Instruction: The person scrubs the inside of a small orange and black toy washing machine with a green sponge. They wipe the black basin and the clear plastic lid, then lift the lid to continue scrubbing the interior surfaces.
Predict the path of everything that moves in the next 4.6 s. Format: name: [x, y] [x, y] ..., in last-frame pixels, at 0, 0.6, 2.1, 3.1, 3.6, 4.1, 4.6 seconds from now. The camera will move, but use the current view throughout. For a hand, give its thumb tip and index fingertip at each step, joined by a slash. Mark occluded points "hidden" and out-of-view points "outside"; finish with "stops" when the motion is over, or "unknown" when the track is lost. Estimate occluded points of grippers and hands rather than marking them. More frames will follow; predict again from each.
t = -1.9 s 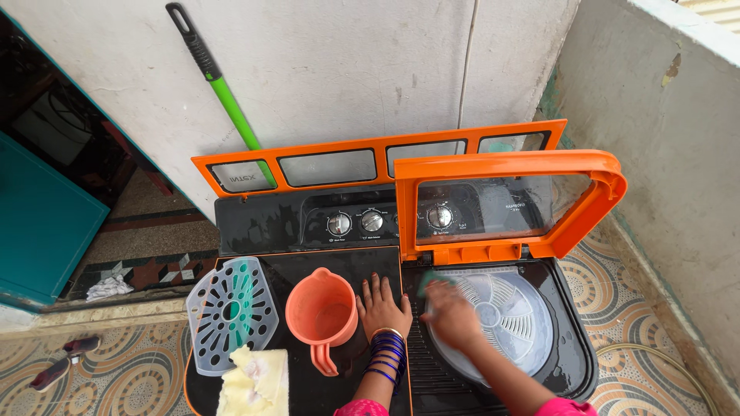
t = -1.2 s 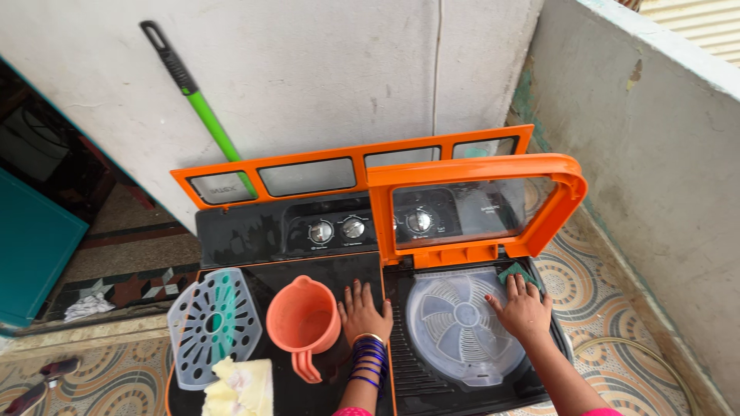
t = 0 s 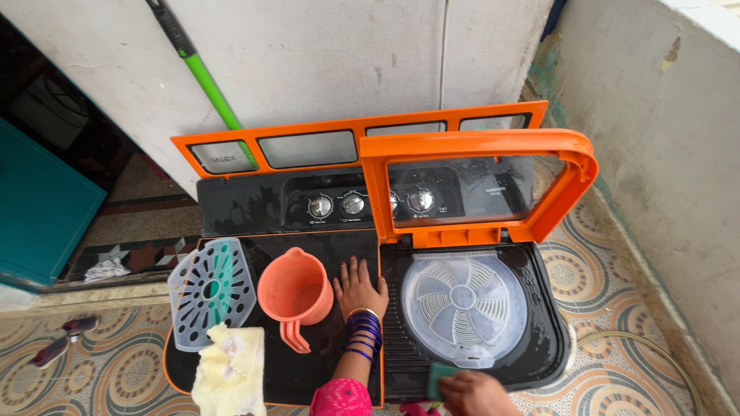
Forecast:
green scrubbing sponge: [443, 379] [390, 276] [396, 270] [470, 376] [533, 315] [432, 262] [468, 258]
right hand: [447, 403]/[445, 392] [389, 309]/[388, 278] [386, 311]/[392, 272] [472, 402]/[469, 375] [532, 330]/[534, 312] [415, 296]/[428, 264] [451, 280]/[462, 255]

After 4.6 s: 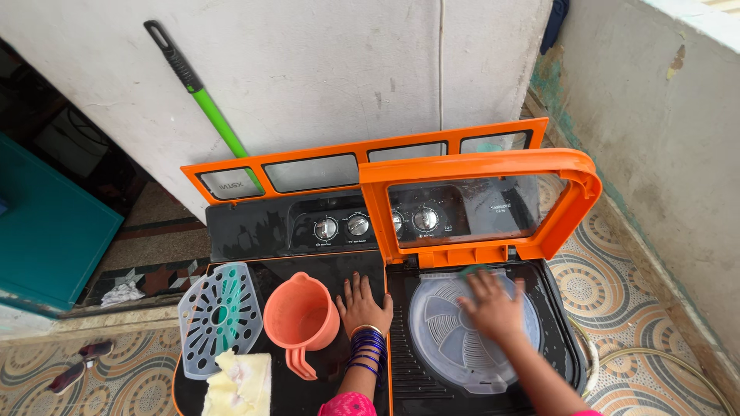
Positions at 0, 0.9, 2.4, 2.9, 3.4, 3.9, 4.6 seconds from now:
green scrubbing sponge: [476, 275] [533, 386] [434, 295] [445, 292] [475, 286] [476, 285] [482, 275]
right hand: [460, 298]/[470, 271] [495, 413]/[527, 393] [436, 320]/[439, 289] [444, 319]/[449, 290] [470, 316]/[481, 282] [469, 310]/[483, 280] [462, 300]/[479, 273]

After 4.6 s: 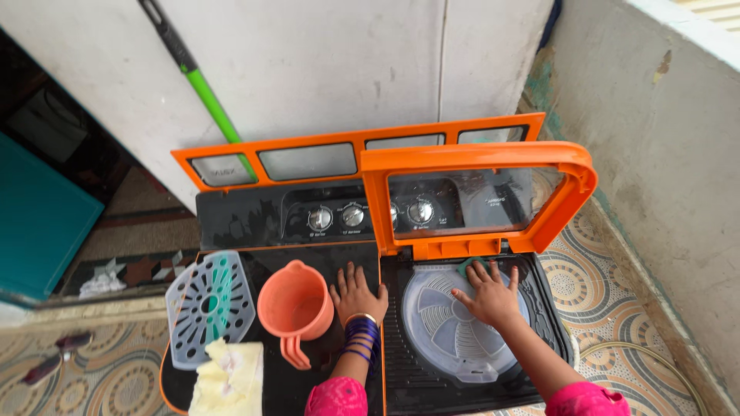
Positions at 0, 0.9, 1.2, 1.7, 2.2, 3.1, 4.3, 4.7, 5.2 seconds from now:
green scrubbing sponge: [474, 268] [490, 291] [477, 274] [401, 327] [421, 302] [442, 343] [516, 320] [507, 274] [500, 337]
right hand: [454, 292]/[471, 266] [471, 316]/[493, 288] [439, 305]/[472, 269] [405, 371]/[397, 336] [401, 354]/[416, 308] [420, 404]/[439, 350] [486, 359]/[510, 319] [471, 306]/[500, 269] [466, 395]/[495, 341]

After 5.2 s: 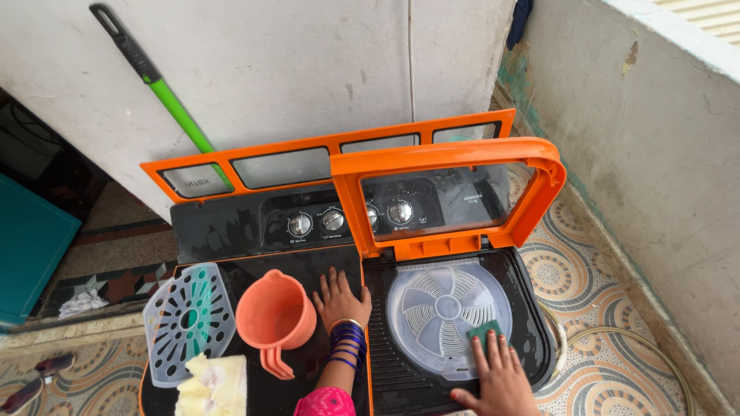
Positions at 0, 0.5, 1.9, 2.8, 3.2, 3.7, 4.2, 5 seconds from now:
green scrubbing sponge: [483, 333] [477, 278] [484, 306] [465, 283] [387, 320] [442, 265] [503, 297] [406, 271]
right hand: [452, 392]/[479, 337] [442, 315]/[470, 275] [455, 347]/[476, 306] [438, 324]/[458, 282] [376, 375]/[380, 327] [427, 291]/[435, 266] [466, 328]/[498, 294] [386, 311]/[401, 271]

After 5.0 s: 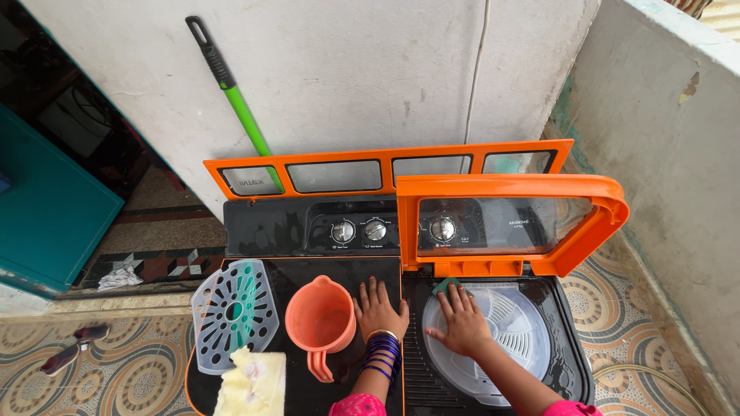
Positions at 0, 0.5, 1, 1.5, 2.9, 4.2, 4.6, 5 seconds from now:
green scrubbing sponge: [446, 289] [440, 343] [443, 317] [524, 287] [412, 284] outside [527, 410] [547, 324]
right hand: [424, 328]/[441, 288] [425, 412]/[433, 350] [417, 369]/[437, 322] [484, 310]/[517, 283] [407, 312]/[407, 287] outside outside/[531, 413] [555, 340]/[546, 323]

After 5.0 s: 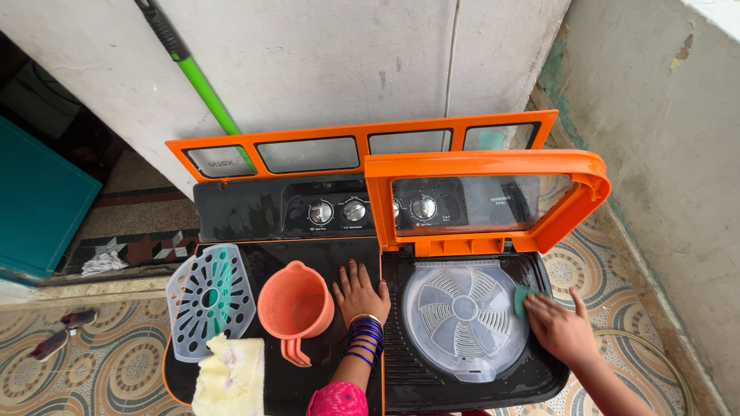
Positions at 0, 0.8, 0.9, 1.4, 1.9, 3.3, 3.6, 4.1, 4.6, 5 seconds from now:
green scrubbing sponge: [525, 300] [528, 281] [530, 295] [532, 372] [430, 398] [490, 265] [511, 266] [428, 295] [461, 284] [470, 316]
right hand: [532, 316]/[524, 299] [516, 300]/[531, 281] [522, 314]/[534, 296] [533, 391]/[534, 385] outside/[428, 402] [459, 290]/[485, 259] [469, 280]/[510, 259] [411, 345]/[424, 297] [430, 326]/[456, 284] [458, 369]/[469, 320]

